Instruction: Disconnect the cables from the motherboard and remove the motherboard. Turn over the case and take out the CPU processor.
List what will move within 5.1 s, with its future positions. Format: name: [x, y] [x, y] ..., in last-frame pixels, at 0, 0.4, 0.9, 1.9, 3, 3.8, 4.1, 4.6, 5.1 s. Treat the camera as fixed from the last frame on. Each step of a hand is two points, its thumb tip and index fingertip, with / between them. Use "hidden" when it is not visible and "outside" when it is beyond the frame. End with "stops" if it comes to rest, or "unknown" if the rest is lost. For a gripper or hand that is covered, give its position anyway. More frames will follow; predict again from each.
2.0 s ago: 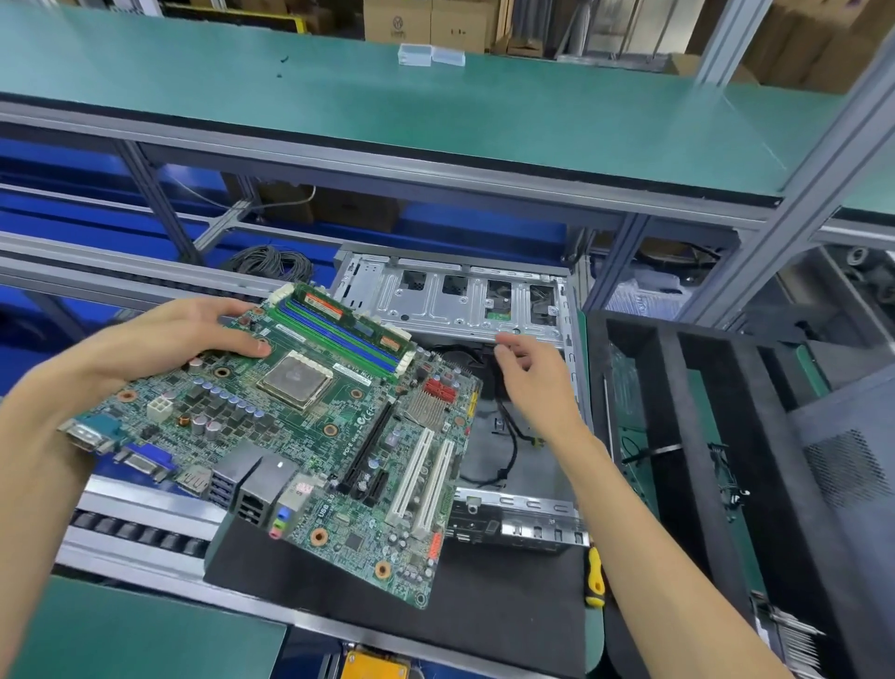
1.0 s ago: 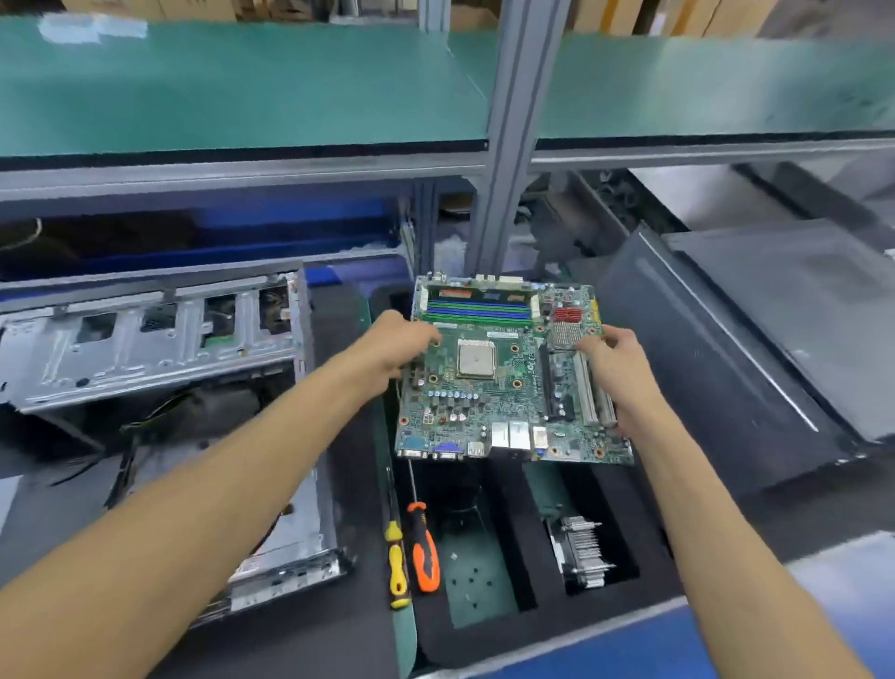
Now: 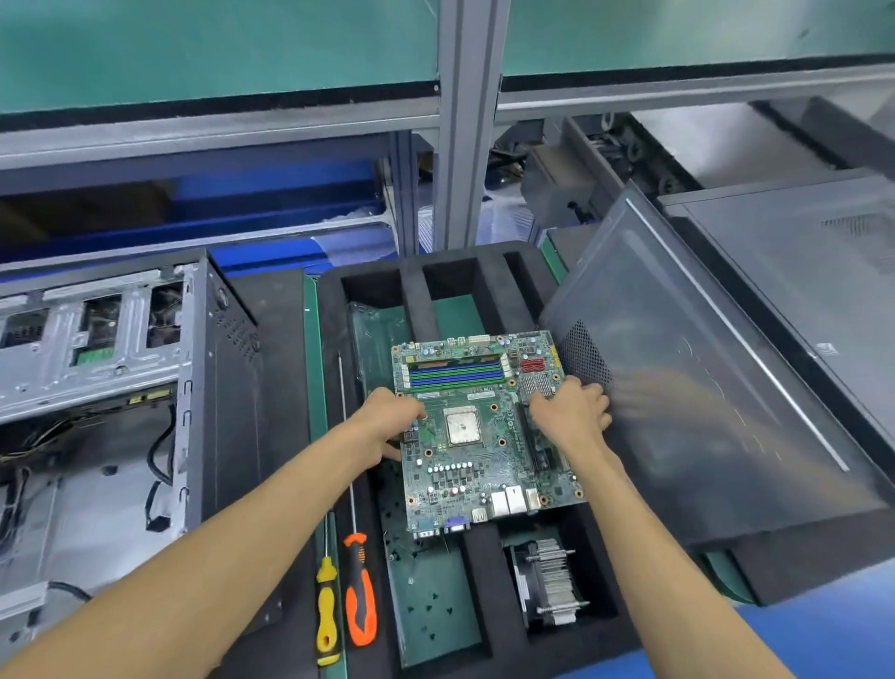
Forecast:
green motherboard: [487, 431] [487, 435] [511, 425] stops
open computer case: [98, 455] [98, 455] [98, 455] [168, 461] [167, 341] [75, 372] [32, 374] [23, 379] [21, 353]
left hand: [421, 415]/[407, 408] [418, 415]/[402, 408] [132, 327]/[129, 315] outside outside outside outside outside outside
right hand: [536, 393]/[567, 389] [534, 383]/[569, 371] [213, 341]/[271, 326] [196, 393]/[209, 376] outside outside outside outside [53, 169]/outside

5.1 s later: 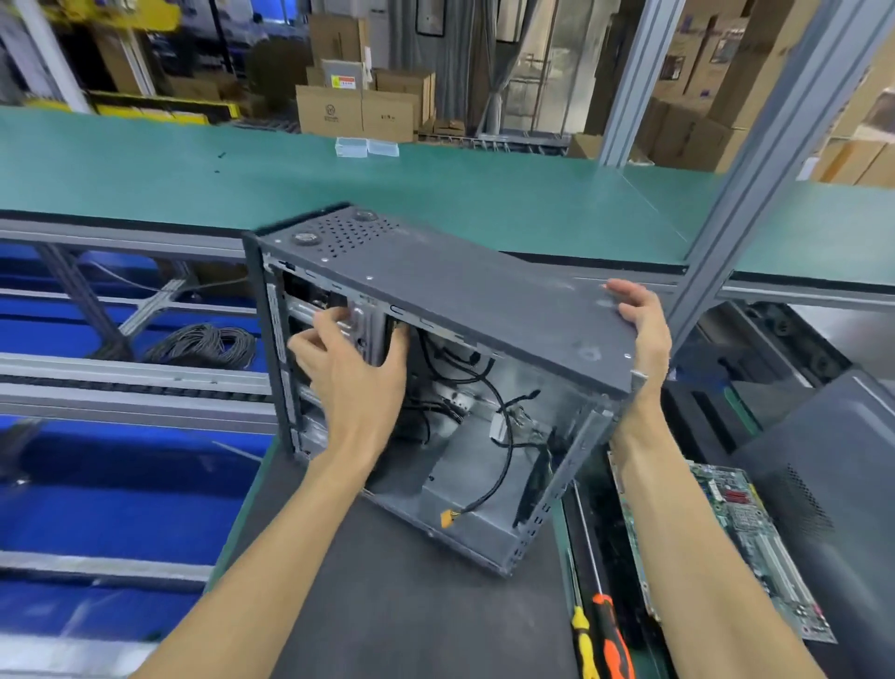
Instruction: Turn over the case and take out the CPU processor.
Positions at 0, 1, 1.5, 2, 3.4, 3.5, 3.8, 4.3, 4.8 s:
green motherboard: [734, 546] [734, 546] [734, 546] [734, 546] [694, 542] [688, 542] [683, 545] [700, 529] [616, 519]
open computer case: [441, 385] hidden hidden [439, 326] [434, 332] stops
green RAM stick: [666, 475] [666, 475] [666, 475] [666, 475] [671, 471] [669, 474] [664, 475] [691, 455] [612, 443]
square CPU processor: [679, 530] [679, 530] [679, 530] [679, 530] [682, 529] [678, 530] [672, 532] [693, 517] [598, 505]

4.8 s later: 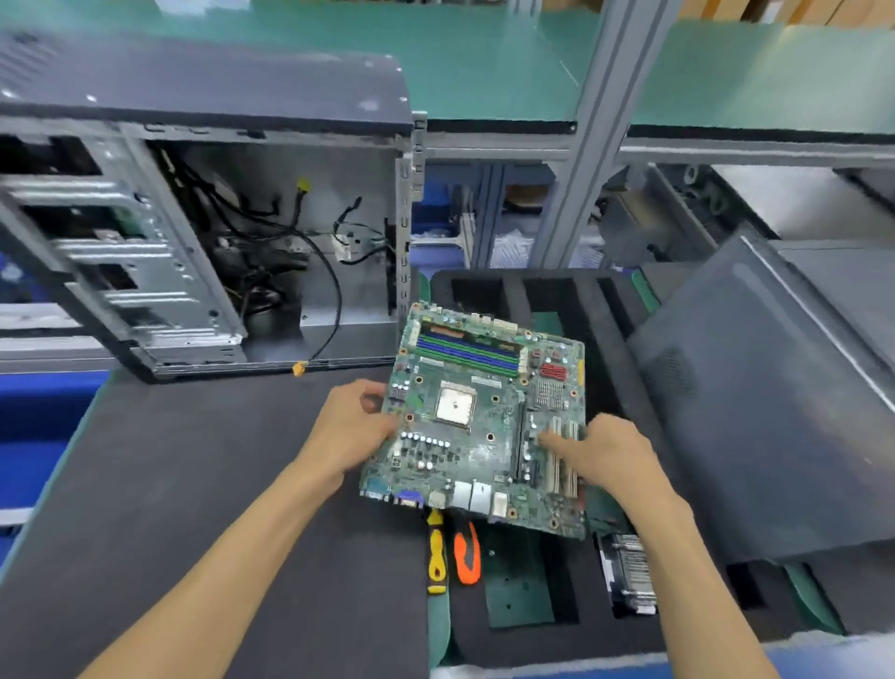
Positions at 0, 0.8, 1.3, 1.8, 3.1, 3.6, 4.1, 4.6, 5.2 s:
green motherboard: [481, 417] [351, 475] [277, 504] stops
green RAM stick: [470, 337] [318, 397] [238, 431] [244, 432] [255, 430] [255, 430] [262, 431] [263, 430] [299, 420]
square CPU processor: [454, 405] [310, 470] [237, 500] [241, 504] stops
left hand: [401, 419]/[395, 392] [264, 463]/[238, 475] [190, 524]/[153, 533] [188, 470]/[159, 509] [194, 428]/[190, 436] [190, 426]/[192, 432] [230, 420]/[235, 422] [238, 427]/[241, 426] [258, 411]/[268, 400]
right hand: [537, 427]/[589, 450] [401, 477]/[459, 485] [321, 496]/[384, 470] [321, 466]/[385, 476] [316, 418]/[352, 394] [320, 415]/[347, 389] [317, 416]/[341, 391] [328, 418]/[333, 394] [339, 387]/[329, 396]

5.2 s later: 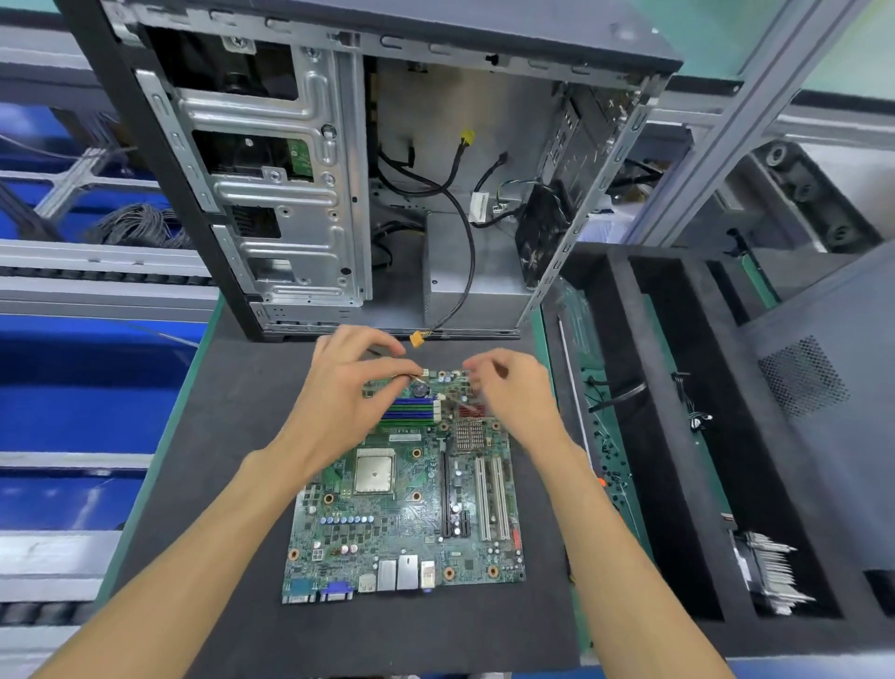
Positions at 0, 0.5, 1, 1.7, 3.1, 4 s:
green RAM stick: [447, 392] [532, 391] [551, 362] [551, 367] [550, 382] [550, 382]
left hand: [408, 379]/[420, 369] [487, 377]/[502, 348] [495, 387]/[506, 383] [476, 377]/[490, 375] [376, 497]/[368, 469] [372, 494]/[367, 468]
right hand: [477, 359]/[462, 367] [538, 391]/[536, 388] [562, 359]/[564, 353] [563, 355]/[558, 357] [390, 495]/[406, 472] [395, 421]/[408, 425]

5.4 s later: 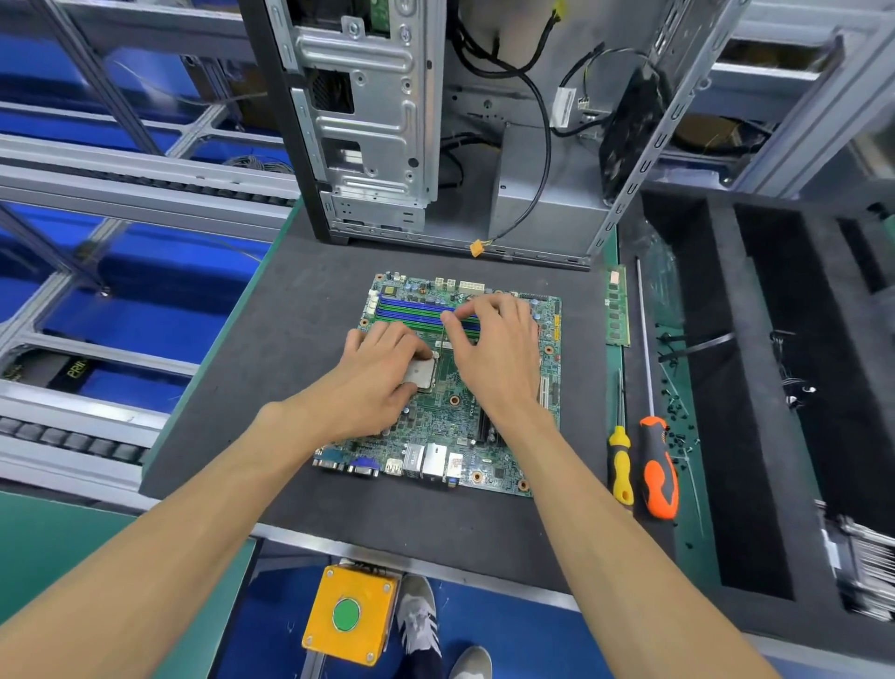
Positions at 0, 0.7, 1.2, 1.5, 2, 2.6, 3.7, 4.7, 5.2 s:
square CPU processor: [420, 372] [420, 372] [420, 372] [420, 372] [417, 373] [421, 373] [424, 366] [407, 353] [407, 366]
left hand: [419, 382]/[429, 350] [424, 383]/[432, 354] [424, 388]/[433, 351] [422, 387]/[433, 353] [425, 388]/[438, 350] [418, 390]/[431, 351] [437, 368]/[414, 349] [414, 335]/[397, 334] [416, 351]/[401, 346]
right hand: [447, 315]/[456, 321] [447, 315]/[457, 323] [451, 313]/[462, 322] [452, 311]/[460, 323] [451, 311]/[457, 325] [451, 312]/[457, 324] [444, 315]/[445, 327] [433, 350]/[441, 355] [437, 390]/[442, 391]

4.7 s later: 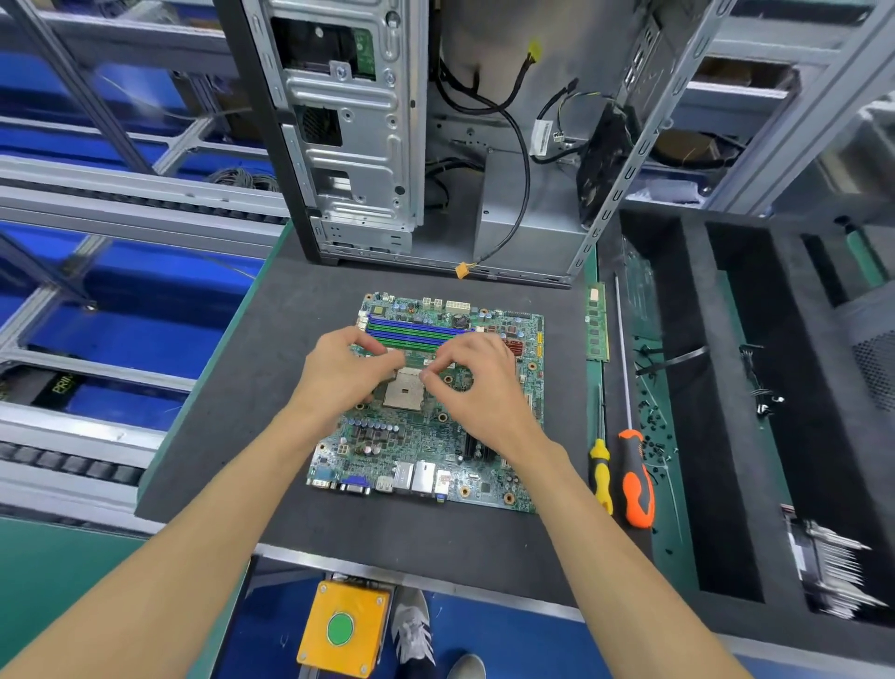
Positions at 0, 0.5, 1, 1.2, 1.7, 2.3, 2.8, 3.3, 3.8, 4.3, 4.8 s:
square CPU processor: [396, 372] [396, 387] [490, 357] [547, 358] [592, 357] [593, 349] [587, 341] [603, 342] [612, 347] stops
left hand: [402, 355]/[386, 354] [404, 371]/[390, 367] [479, 354]/[487, 345] [533, 355]/[540, 339] [586, 372]/[591, 341] [588, 363]/[586, 334] [582, 355]/[584, 331] [599, 356]/[599, 326] [607, 361]/[610, 328] [466, 301]/[486, 293] [321, 379]/[329, 383]
right hand: [421, 370]/[428, 374] [425, 408]/[430, 409] [502, 367]/[506, 346] [557, 369]/[554, 354] [650, 371]/[642, 365] [618, 390]/[623, 391] [607, 348]/[613, 338] [629, 315]/[622, 314] [646, 341]/[634, 339] [568, 330]/[562, 335] [521, 379]/[549, 409]

